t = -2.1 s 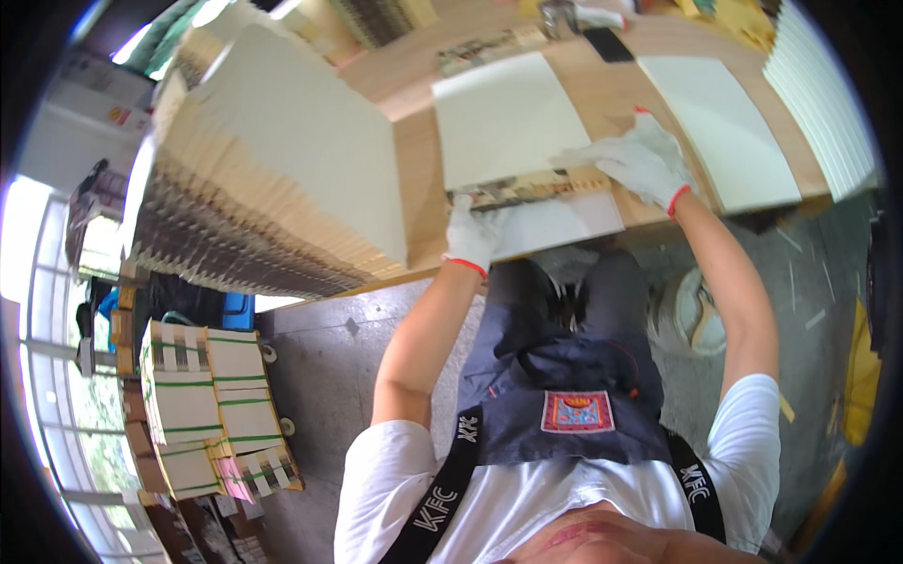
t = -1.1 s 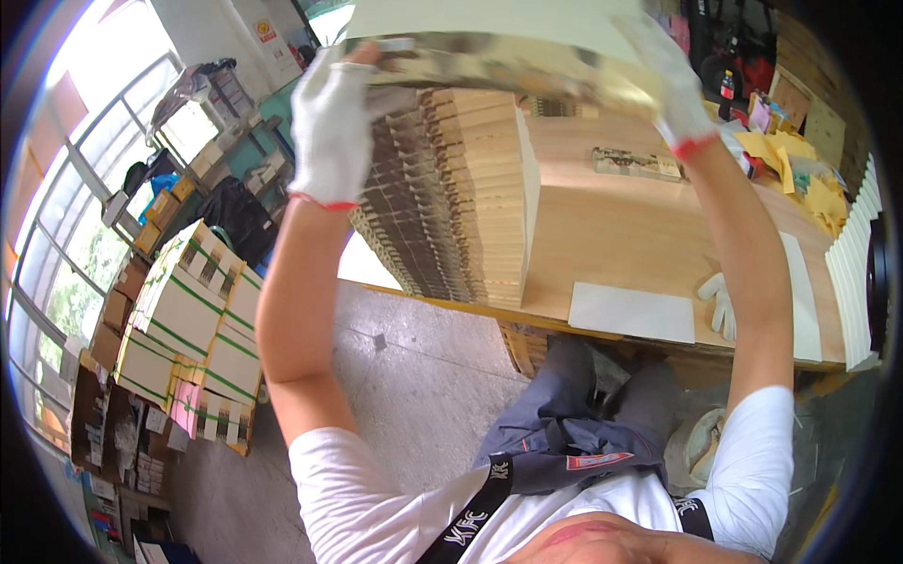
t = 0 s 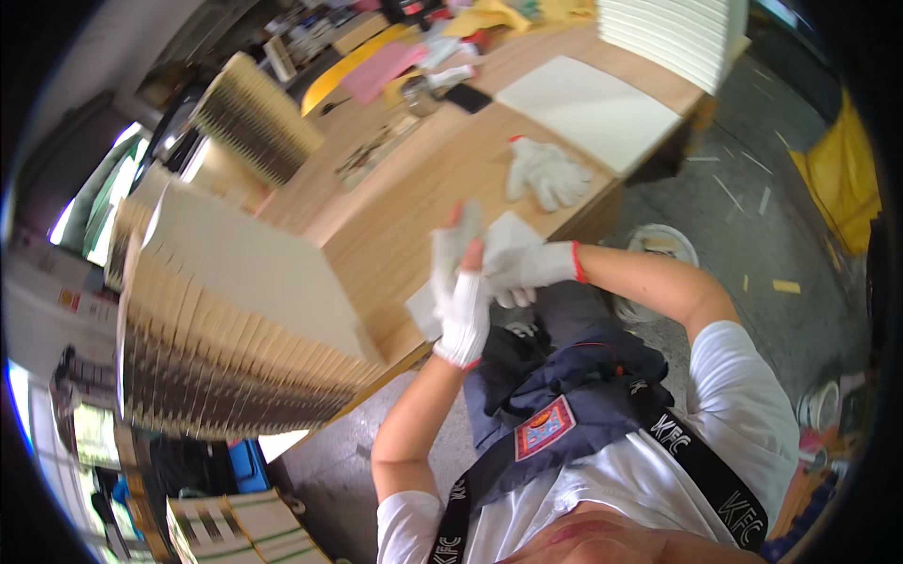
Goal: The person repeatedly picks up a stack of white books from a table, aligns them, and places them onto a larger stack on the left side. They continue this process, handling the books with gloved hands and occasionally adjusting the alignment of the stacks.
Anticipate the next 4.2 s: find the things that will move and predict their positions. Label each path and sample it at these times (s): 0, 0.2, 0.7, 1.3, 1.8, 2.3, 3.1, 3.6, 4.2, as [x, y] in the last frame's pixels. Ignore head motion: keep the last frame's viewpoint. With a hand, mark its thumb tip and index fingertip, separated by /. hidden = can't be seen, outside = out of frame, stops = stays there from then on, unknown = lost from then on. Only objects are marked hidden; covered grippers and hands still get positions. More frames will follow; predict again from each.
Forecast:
white book block: [587, 110] [587, 110] [615, 102] [591, 138] [422, 195] [420, 223] [415, 230] [413, 236] [419, 229]
printed paper spine strip with white back: [497, 247] [497, 247] [497, 247] [497, 247] [497, 247] [497, 247] [481, 294] stops
left hand: [475, 242]/[458, 212] [578, 175]/[584, 176] [594, 142]/[601, 153] [538, 157]/[528, 147] [383, 268]/[375, 254] [414, 304]/[389, 299] [436, 326]/[403, 311] stops
right hand: [478, 290]/[492, 299] [580, 274]/[584, 289] [673, 166]/[663, 181] [658, 167]/[642, 171] [505, 174]/[509, 179] [503, 207]/[509, 190] [515, 257]/[514, 200] stops

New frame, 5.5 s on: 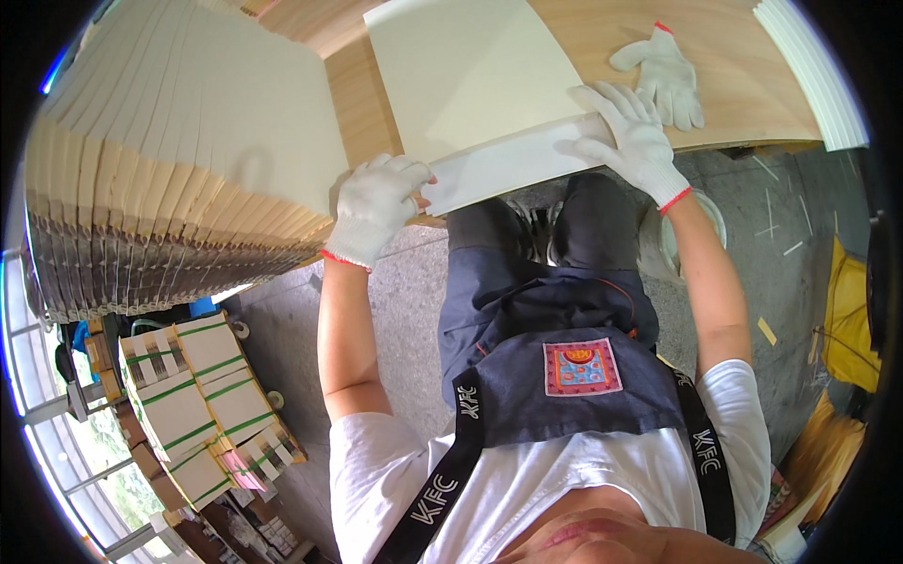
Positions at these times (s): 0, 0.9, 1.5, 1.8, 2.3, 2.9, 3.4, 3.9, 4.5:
white book block: [473, 73] [480, 66] [484, 57] [475, 52] [468, 50] [467, 57] [474, 56] [473, 64] [497, 62]
printed paper spine strip with white back: [511, 164] [553, 153] [539, 145] [531, 139] [504, 122] stops
loose white glove with red cuff: [666, 75] [666, 75] [666, 75] [666, 75] [666, 75] [666, 75] [666, 75] [627, 97] [422, 197]
left hand: [428, 209]/[429, 184] [521, 174]/[522, 159] [495, 142]/[493, 139] [505, 136]/[488, 129] [454, 140]/[431, 141] [451, 141]/[435, 129] [458, 137]/[517, 110] [454, 138]/[519, 103] [465, 121]/[557, 108]
right hand: [581, 142]/[585, 89] [634, 102]/[621, 77] [623, 102]/[611, 79] [561, 115]/[559, 86] [547, 103]/[556, 94] [545, 103]/[568, 94] [551, 91]/[558, 79] [643, 100]/[620, 77] [413, 175]/[413, 164]

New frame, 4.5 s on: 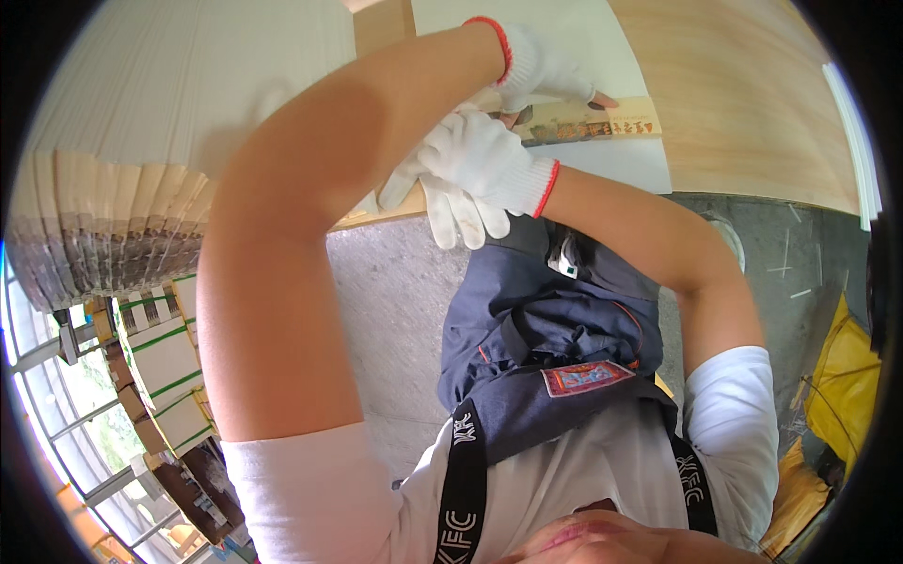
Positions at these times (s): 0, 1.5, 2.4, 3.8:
white book block: [557, 49] [528, 38] [504, 25] hidden
printed paper spine strip with white back: [550, 124] [538, 115] [514, 80] hidden
loose white glove with red cuff: [449, 197] [819, 251] [819, 251] hidden
left hand: [508, 109]/[614, 115] [494, 175]/[491, 156] [412, 84]/[423, 83] unknown
right hand: [439, 159]/[440, 145] [665, 132]/[625, 105] [602, 22]/[577, 29] unknown

